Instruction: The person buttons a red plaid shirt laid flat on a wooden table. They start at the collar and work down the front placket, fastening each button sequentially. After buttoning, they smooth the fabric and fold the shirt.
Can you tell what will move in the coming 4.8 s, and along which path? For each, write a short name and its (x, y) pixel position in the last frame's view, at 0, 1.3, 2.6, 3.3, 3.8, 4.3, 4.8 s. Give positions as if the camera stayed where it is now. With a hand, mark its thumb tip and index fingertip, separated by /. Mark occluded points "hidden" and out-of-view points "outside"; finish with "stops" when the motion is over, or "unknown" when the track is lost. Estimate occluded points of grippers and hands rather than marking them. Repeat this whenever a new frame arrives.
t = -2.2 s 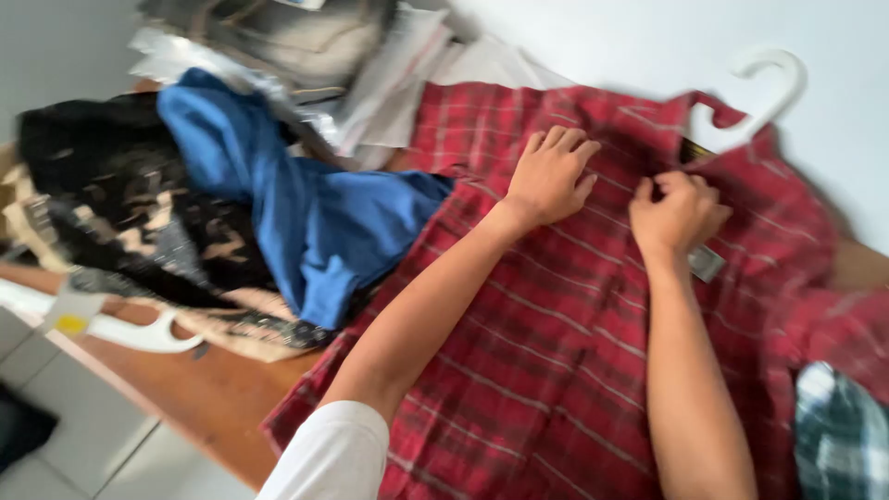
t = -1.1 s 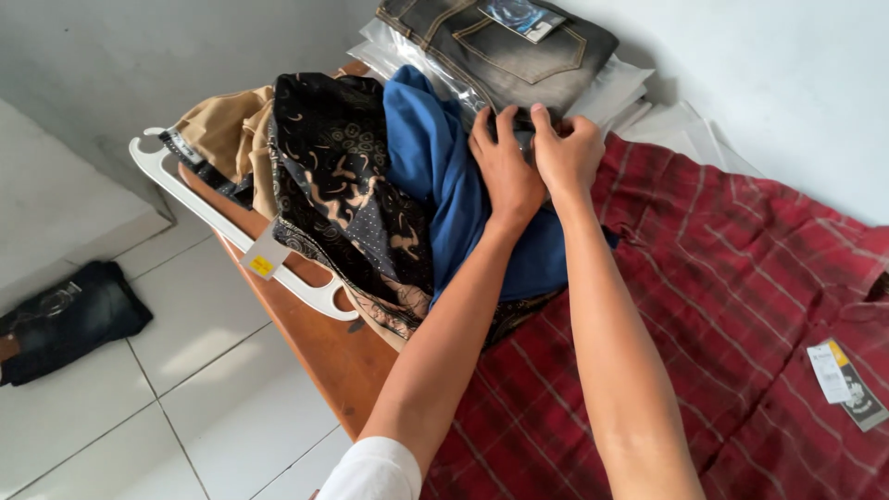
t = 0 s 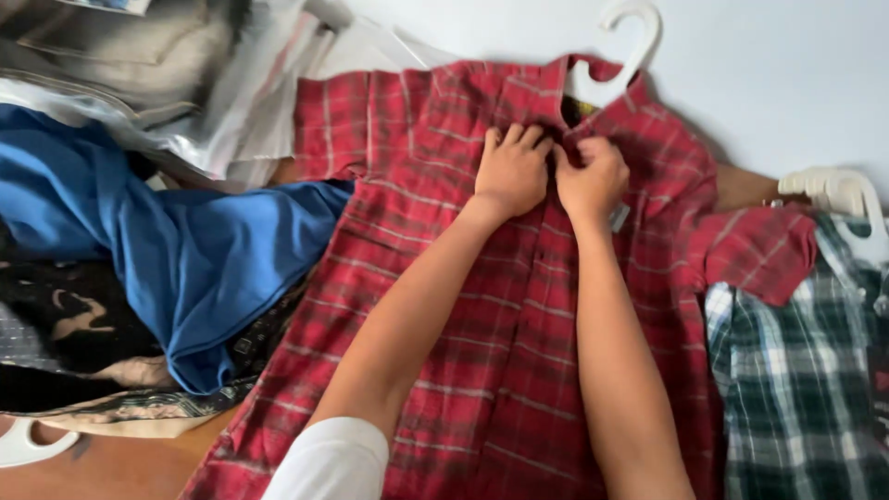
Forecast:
red plaid shirt: (521, 299) (506, 287) (517, 292) (546, 290) (529, 281) (542, 278) (542, 278)
green plaid shirt: (813, 382) (813, 382) (813, 382) (813, 382) outside outside outside
left hand: (542, 164)/(550, 147) (633, 148)/(629, 131) (785, 278)/(808, 246) (833, 273)/(854, 247) (801, 272)/(795, 239) (845, 284)/(870, 224) outside/(880, 215)
right hand: (559, 148)/(583, 146) (628, 155)/(610, 156) (799, 274)/(833, 258) (824, 292)/(860, 284) (843, 281)/(868, 287) (877, 313)/outside (879, 307)/(877, 334)

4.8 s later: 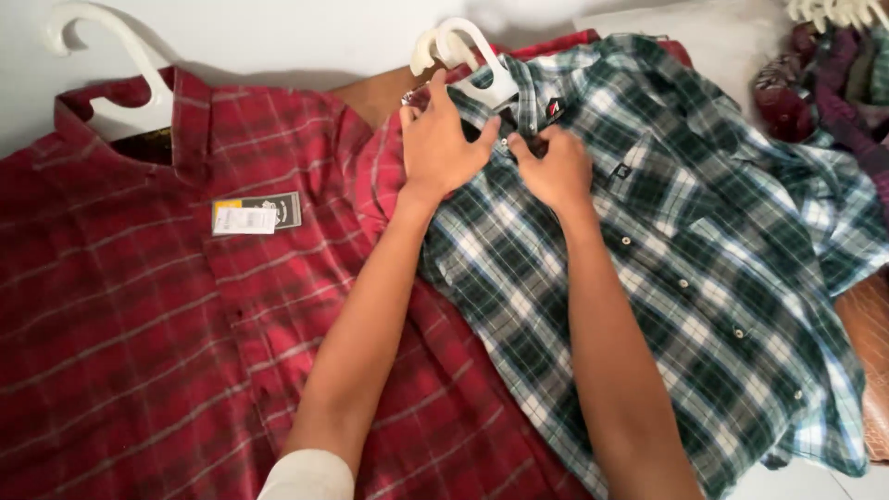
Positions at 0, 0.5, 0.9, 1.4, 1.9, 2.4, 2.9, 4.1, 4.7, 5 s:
red plaid shirt: (243, 333) (243, 333) (243, 333) (243, 333) (243, 333) (243, 333) (249, 385) (282, 361) (277, 344) (276, 342)
green plaid shirt: (653, 264) (662, 266) (663, 268) (665, 273) (666, 275) (665, 278) (500, 277) stops
left hand: (497, 120)/(443, 72) (497, 110)/(464, 117) (471, 115)/(462, 107) (490, 116)/(463, 123) (469, 126)/(456, 112) (468, 174)/(446, 110) (295, 263)/(244, 207) (202, 245)/(174, 218) (194, 202)/(186, 191) (189, 198)/(181, 190)
right hand: (512, 136)/(533, 153) (504, 133)/(526, 166) (503, 132)/(539, 115) (494, 148)/(496, 107) (476, 160)/(486, 111) (472, 157)/(484, 121) (316, 281)/(288, 225) (211, 185)/(220, 183) (203, 186)/(208, 172) (209, 185)/(211, 169)

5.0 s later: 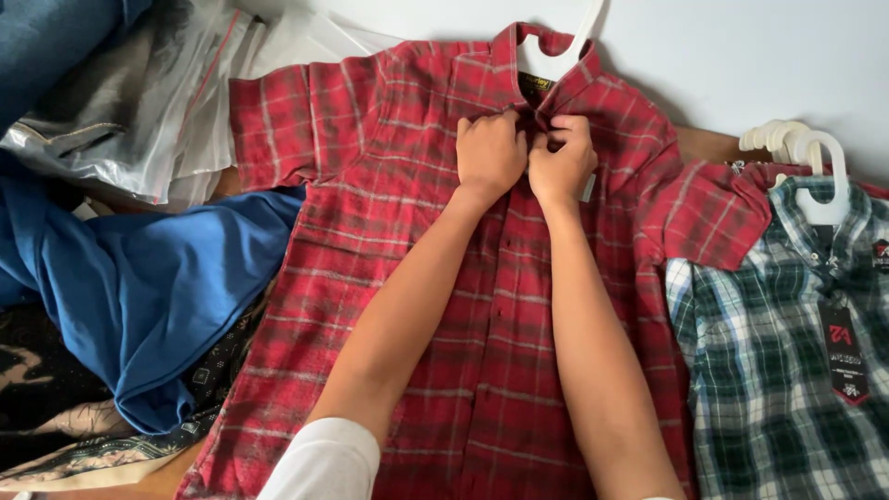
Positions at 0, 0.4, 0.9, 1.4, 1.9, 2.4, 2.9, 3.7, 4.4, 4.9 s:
left hand: (521, 134)/(517, 124) (523, 135)/(530, 119) (526, 132)/(528, 118) (529, 122)/(523, 122) (540, 120)/(537, 119) (536, 126)/(525, 119) (534, 121)/(527, 121) (545, 113)/(543, 116) stops
right hand: (542, 134)/(554, 123) (533, 129)/(548, 121) (562, 127)/(564, 117) (546, 126)/(555, 120) (546, 130)/(550, 118) (556, 130)/(559, 120) (548, 133)/(554, 125) (555, 118)/(560, 110) (543, 124)/(550, 113) (539, 127)/(546, 114)

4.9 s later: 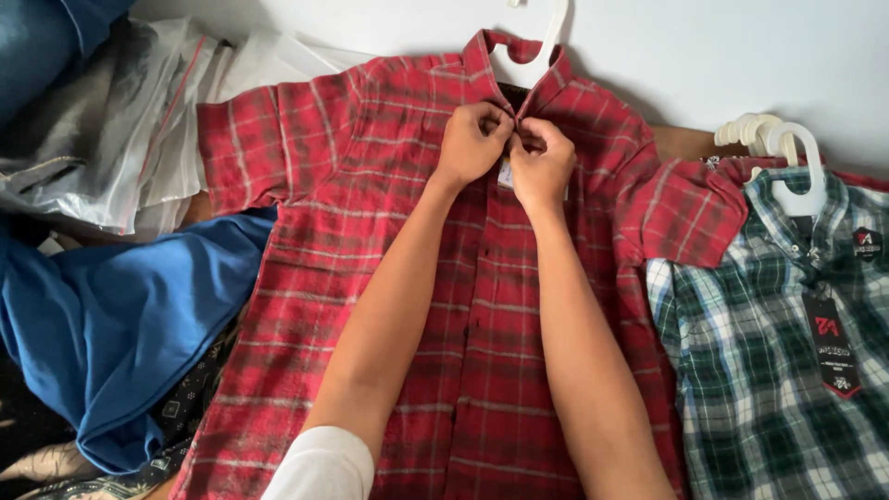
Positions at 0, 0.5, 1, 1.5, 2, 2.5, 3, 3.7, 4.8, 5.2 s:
right hand: (510, 135)/(517, 122) (513, 134)/(518, 122) (515, 131)/(516, 128) (514, 130)/(519, 124) (513, 132)/(517, 131) (516, 138)/(515, 134) (520, 133)/(518, 130) (522, 134)/(521, 141) (521, 124)/(525, 132) (520, 122)/(524, 124)

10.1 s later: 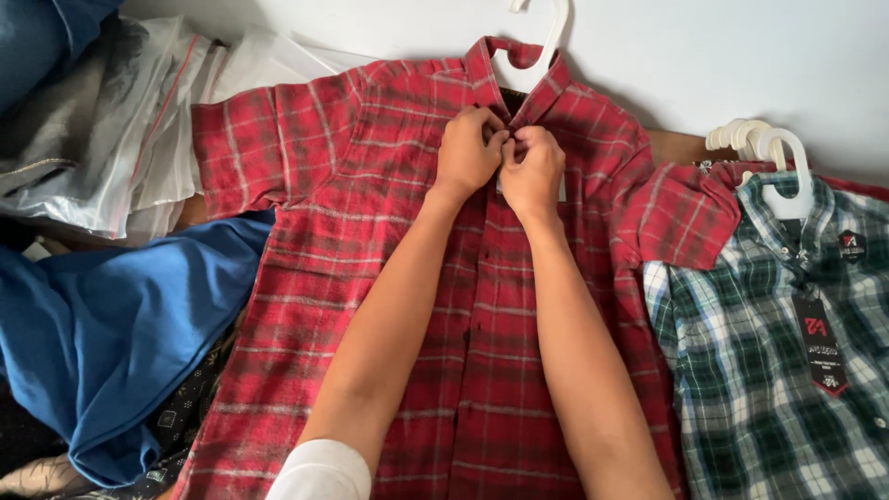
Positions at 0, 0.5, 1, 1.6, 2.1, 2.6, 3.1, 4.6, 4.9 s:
left hand: (505, 132)/(501, 129) (483, 116)/(481, 123) (474, 99)/(471, 111) (482, 132)/(486, 133) (492, 159)/(498, 161) (493, 161)/(487, 151) (488, 156)/(495, 161) (488, 157)/(495, 155) (498, 163)/(496, 162)
right hand: (512, 138)/(518, 135) (514, 133)/(507, 133) (511, 190)/(523, 178) (494, 160)/(523, 186) (515, 156)/(507, 161) (514, 152)/(511, 153) (503, 164)/(502, 152) stops

